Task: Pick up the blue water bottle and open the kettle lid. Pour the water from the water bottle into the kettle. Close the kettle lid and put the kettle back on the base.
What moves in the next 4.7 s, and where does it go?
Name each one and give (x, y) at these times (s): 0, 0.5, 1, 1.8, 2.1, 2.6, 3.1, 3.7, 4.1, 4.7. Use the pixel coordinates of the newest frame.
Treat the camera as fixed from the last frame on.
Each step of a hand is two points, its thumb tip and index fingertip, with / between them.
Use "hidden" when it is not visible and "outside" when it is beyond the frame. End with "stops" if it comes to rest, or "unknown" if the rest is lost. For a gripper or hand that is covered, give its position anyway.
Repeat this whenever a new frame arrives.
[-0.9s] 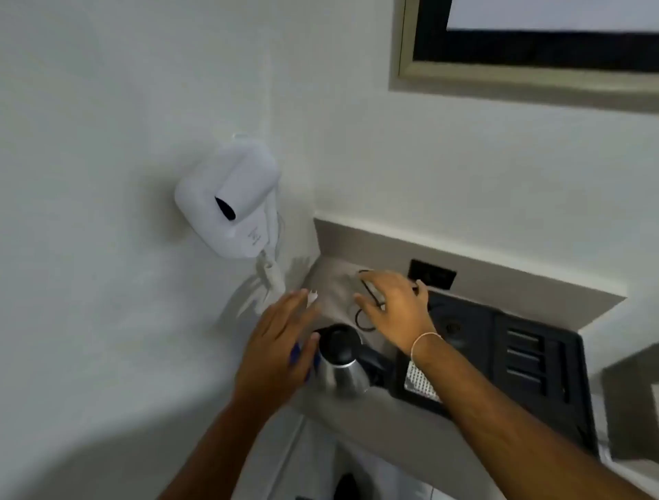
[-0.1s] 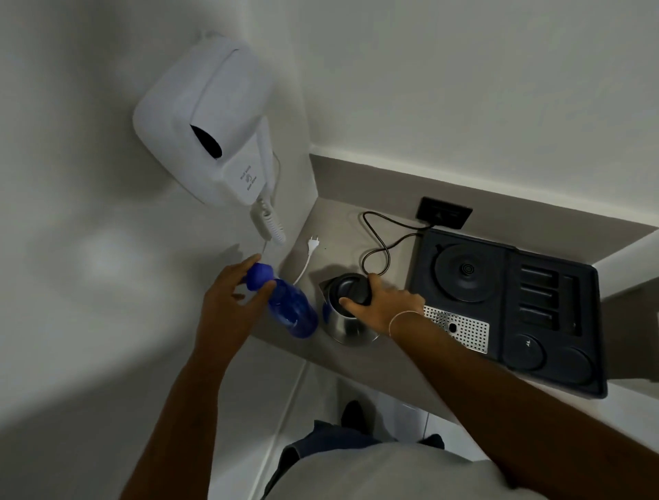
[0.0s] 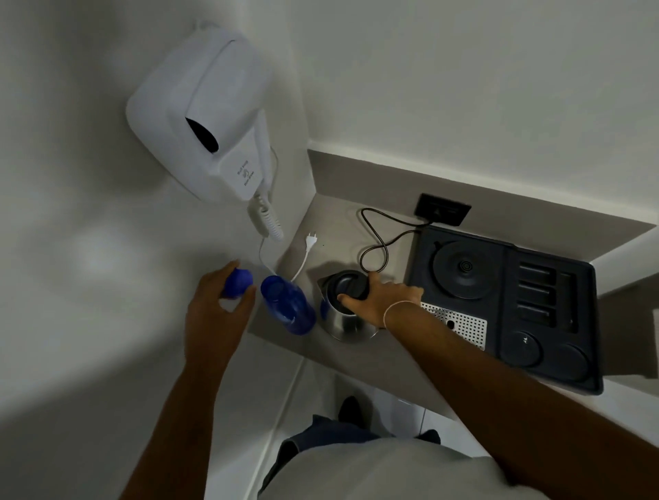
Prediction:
blue plastic water bottle: (289, 305) (289, 305) (289, 305) (286, 301) (289, 303) (306, 322) (308, 330) (307, 330) (303, 324) (276, 314)
blue bottle cap: (237, 282) (266, 323) hidden hidden hidden hidden hidden hidden hidden hidden
left hand: (253, 290)/(236, 265) (271, 329)/(272, 334) (278, 331)/(279, 314) (308, 324)/(289, 299) (313, 334)/(287, 290) (311, 359)/(290, 309) (311, 364)/(285, 305) (309, 364)/(284, 309) (314, 356)/(288, 314) (301, 342)/(268, 301)
right hand: (339, 298)/(371, 283) (338, 295)/(367, 288) (341, 295)/(369, 287) (365, 294)/(377, 294) (370, 294)/(379, 297) (371, 294)/(378, 299) (371, 294)/(381, 300) (372, 293)/(380, 300) (365, 293)/(378, 297) (339, 292)/(370, 278)

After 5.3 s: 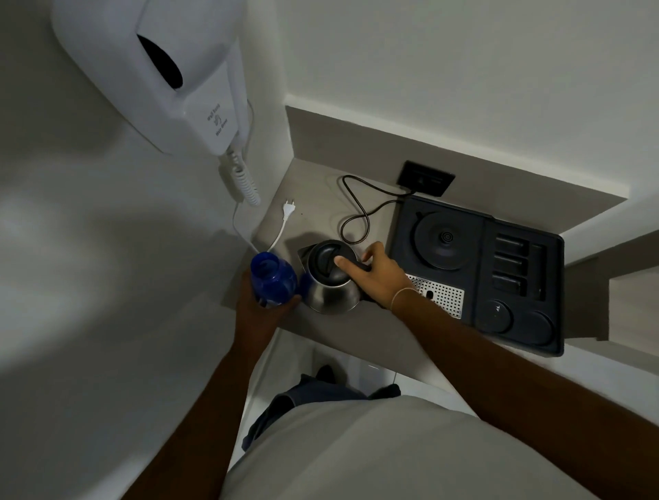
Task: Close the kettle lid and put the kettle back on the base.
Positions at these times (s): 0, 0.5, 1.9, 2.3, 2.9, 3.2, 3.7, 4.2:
blue plastic water bottle: (273, 279) (275, 286) (285, 287) stops
steel kettle with black lid and handle: (331, 278) (332, 283) (482, 219) (479, 223) (477, 223) (467, 225) (470, 230) (472, 230)
left hand: (300, 303)/(268, 265) (282, 320)/(271, 282) (267, 293)/(267, 254) (276, 290)/(271, 239) (280, 278)/(277, 246) (269, 283)/(267, 253) (279, 271)/(276, 246) (267, 276)/(274, 244)
right hand: (336, 258)/(362, 264) (351, 266)/(367, 301) (543, 217)/(544, 241) (530, 218)/(530, 238) (530, 201)/(523, 218) (513, 202)/(510, 218) (530, 197)/(517, 222) (538, 210)/(519, 222)

